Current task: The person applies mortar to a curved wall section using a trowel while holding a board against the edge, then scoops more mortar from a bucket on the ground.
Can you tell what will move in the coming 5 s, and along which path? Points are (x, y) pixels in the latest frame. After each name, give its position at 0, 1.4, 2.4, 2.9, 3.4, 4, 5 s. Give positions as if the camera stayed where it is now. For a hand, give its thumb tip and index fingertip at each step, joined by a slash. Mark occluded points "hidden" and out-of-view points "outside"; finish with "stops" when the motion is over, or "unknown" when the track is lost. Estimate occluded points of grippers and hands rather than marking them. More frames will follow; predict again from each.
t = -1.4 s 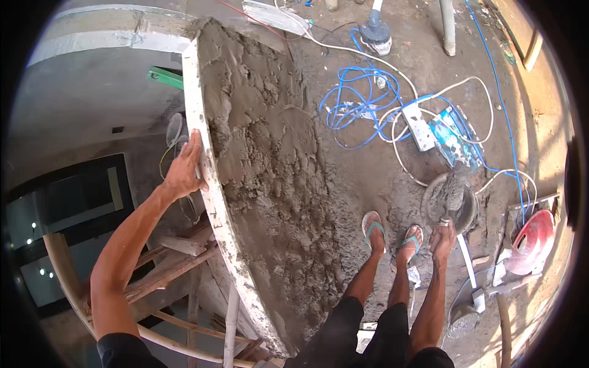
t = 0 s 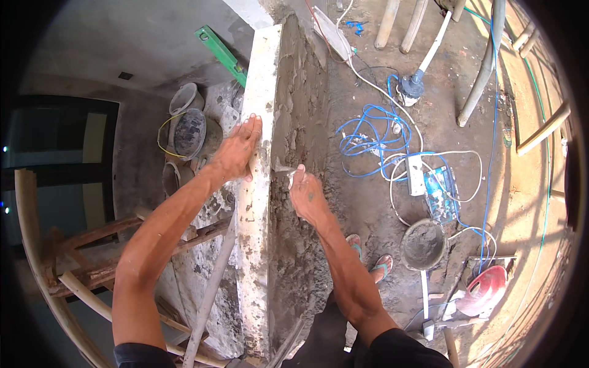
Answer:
pointed trowel with white handle: (284, 166) (429, 264) (428, 255) (413, 263) (416, 258) (420, 257) (276, 203)
left hand: (245, 178)/(259, 117) (302, 189)/(322, 148) (401, 243)/(403, 245) (395, 242)/(392, 237) (253, 220)/(253, 173) (242, 235)/(249, 178) (248, 233)/(253, 175)
right hand: (298, 168)/(293, 189) (423, 278)/(426, 280) (422, 267)/(429, 263) (405, 273)/(405, 273) (408, 274)/(406, 271) (391, 264)/(406, 260) (286, 210)/(278, 234)

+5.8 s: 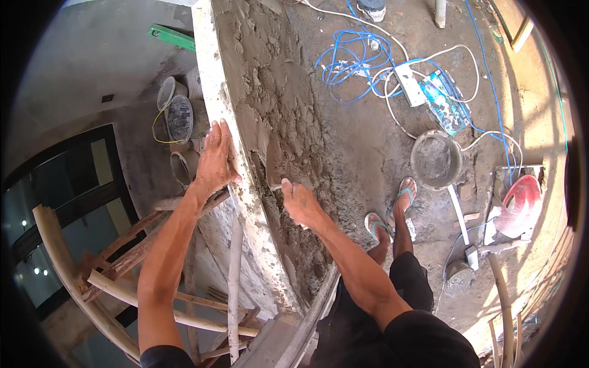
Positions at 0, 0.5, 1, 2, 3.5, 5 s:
pointed trowel with white handle: (274, 173) (291, 223) (266, 185) (455, 180) hidden (446, 181)
round mortar bucket: (436, 160) (436, 160) (436, 160) (436, 160) hidden (452, 171)
left hand: (237, 180)/(223, 120) (239, 179)/(221, 122) (240, 175)/(223, 118) (389, 178)/(384, 171) (434, 152)/(435, 139) (431, 166)/(430, 153)
right hand: (286, 181)/(289, 202) (303, 217)/(305, 236) (281, 193)/(287, 202) (457, 200)/(465, 196) (463, 166)/(464, 161) (444, 185)/(448, 191)

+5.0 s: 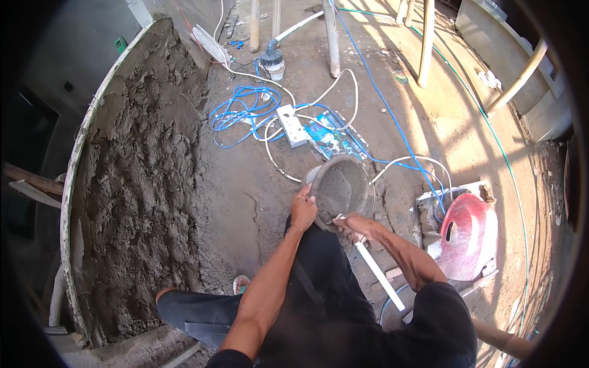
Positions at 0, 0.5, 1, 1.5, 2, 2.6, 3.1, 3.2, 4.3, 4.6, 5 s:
pointed trowel with white handle: (335, 213) (328, 182) (364, 119) (175, 147) (246, 201) (276, 245) (252, 259) (255, 247) (243, 150) (173, 211) (206, 165)
round mortar bucket: (337, 191) (281, 185) (236, 264) (241, 263) (241, 255) (249, 243) (237, 242) (238, 240) (229, 267) (234, 261) (231, 260)
left hand: (311, 199)/(309, 184) (252, 182)/(254, 192) (212, 268)/(211, 271) (231, 274)/(224, 273) (228, 272)/(219, 267) (237, 266)/(226, 255) (230, 266)/(220, 256) (229, 262)/(222, 254) (215, 292)/(212, 286) (219, 296)/(217, 287) (221, 288)/(216, 280)
right hand: (334, 219)/(342, 228) (348, 196)/(339, 205) (354, 137)/(350, 126) (171, 190)/(176, 177) (267, 226)/(269, 217) (299, 246)/(302, 239) (280, 267)/(286, 268) (284, 260)/(290, 262) (224, 152)/(240, 146) (173, 243)/(175, 231) (215, 165)/(210, 178)

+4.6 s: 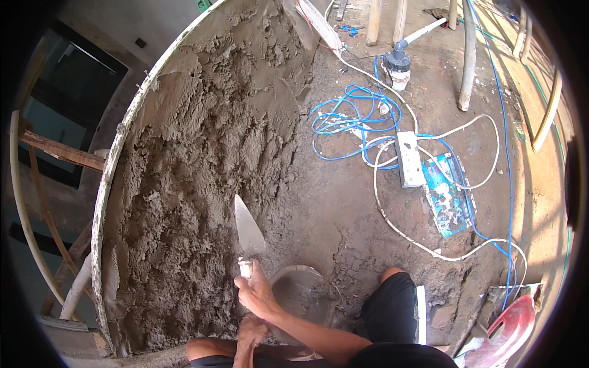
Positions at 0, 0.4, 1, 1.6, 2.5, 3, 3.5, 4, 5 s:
pointed trowel with white handle: (248, 236) (301, 178) (277, 172) (292, 158) (225, 218) (368, 259) (338, 279) (316, 311) (417, 100)
round mortar bucket: (300, 302) (299, 303) (312, 305) (301, 302) (303, 298) (301, 286) (314, 289) (302, 284) (301, 284)
left hand: (269, 326)/(270, 314) (275, 321)/(272, 310) (318, 325)/(313, 314) (282, 322)/(275, 312) (276, 308)/(270, 302) (288, 296)/(280, 298) (303, 305)/(295, 295) (285, 296)/(281, 286) (275, 301)/(273, 294)
right hand: (240, 274)/(245, 258) (312, 181)/(301, 193) (277, 179)/(270, 198) (308, 157)/(298, 171) (237, 223)/(243, 239) (374, 279)/(390, 273) (358, 288)/(360, 275) (336, 319)/(355, 321) (371, 121)/(384, 112)

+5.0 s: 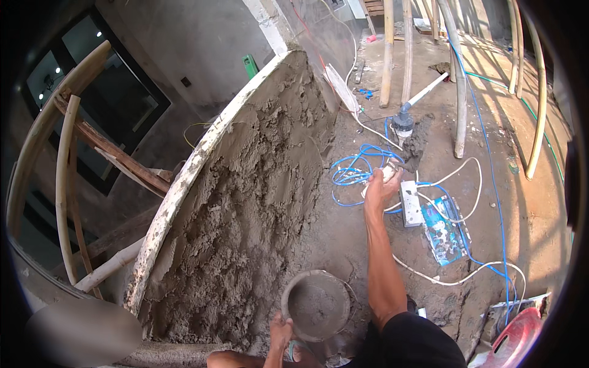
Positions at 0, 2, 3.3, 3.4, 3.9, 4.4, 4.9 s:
pointed trowel with white handle: (410, 154) (275, 240) (330, 319) (330, 318) (370, 274) (352, 261) (307, 265)
round mortar bucket: (317, 305) (319, 309) (318, 303) (319, 304) (312, 326) (311, 335) (303, 338)
left hand: (292, 319)/(291, 313) (299, 315)/(293, 311) (297, 316)/(297, 310) (294, 317)/(295, 311) (283, 330)/(282, 329) (284, 346)/(281, 339) (275, 344)/(274, 338)
right hand: (377, 171)/(387, 164) (292, 244)/(286, 259) (344, 327)/(364, 329) (343, 326)/(363, 328) (375, 287)/(368, 286) (320, 257)/(336, 253) (307, 274)/(300, 280)

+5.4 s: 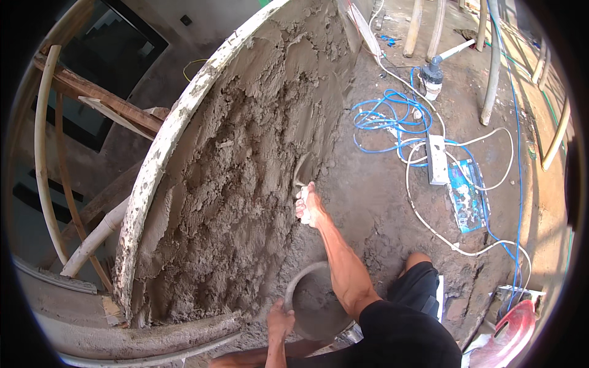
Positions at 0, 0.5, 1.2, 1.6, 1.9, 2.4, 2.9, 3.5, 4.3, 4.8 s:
pointed trowel with white handle: (304, 177) (274, 218) (305, 166) (290, 210) (397, 244) (366, 240) (343, 287) (350, 283) (495, 184) (318, 223)
round mortar bucket: (318, 300) (327, 295) (323, 297) (339, 288) (342, 273) (345, 268) (336, 272) (333, 272) (326, 288) (323, 289)
left hand: (288, 312)/(285, 302) (299, 304)/(298, 295) (294, 307)/(287, 295) (312, 289)/(301, 279) (320, 281)/(310, 271) (330, 280)/(321, 265) (320, 289)/(311, 274) (310, 279)/(307, 272) (300, 295)/(299, 288) (296, 294)/(293, 288)
right hand: (313, 181)/(300, 196) (297, 218)/(281, 238) (313, 167)/(299, 180) (310, 214)/(300, 231) (403, 265)/(412, 269) (386, 256)/(387, 248) (351, 298)/(368, 294) (369, 293)/(376, 300) (456, 167)/(470, 167) (308, 259)/(313, 255)

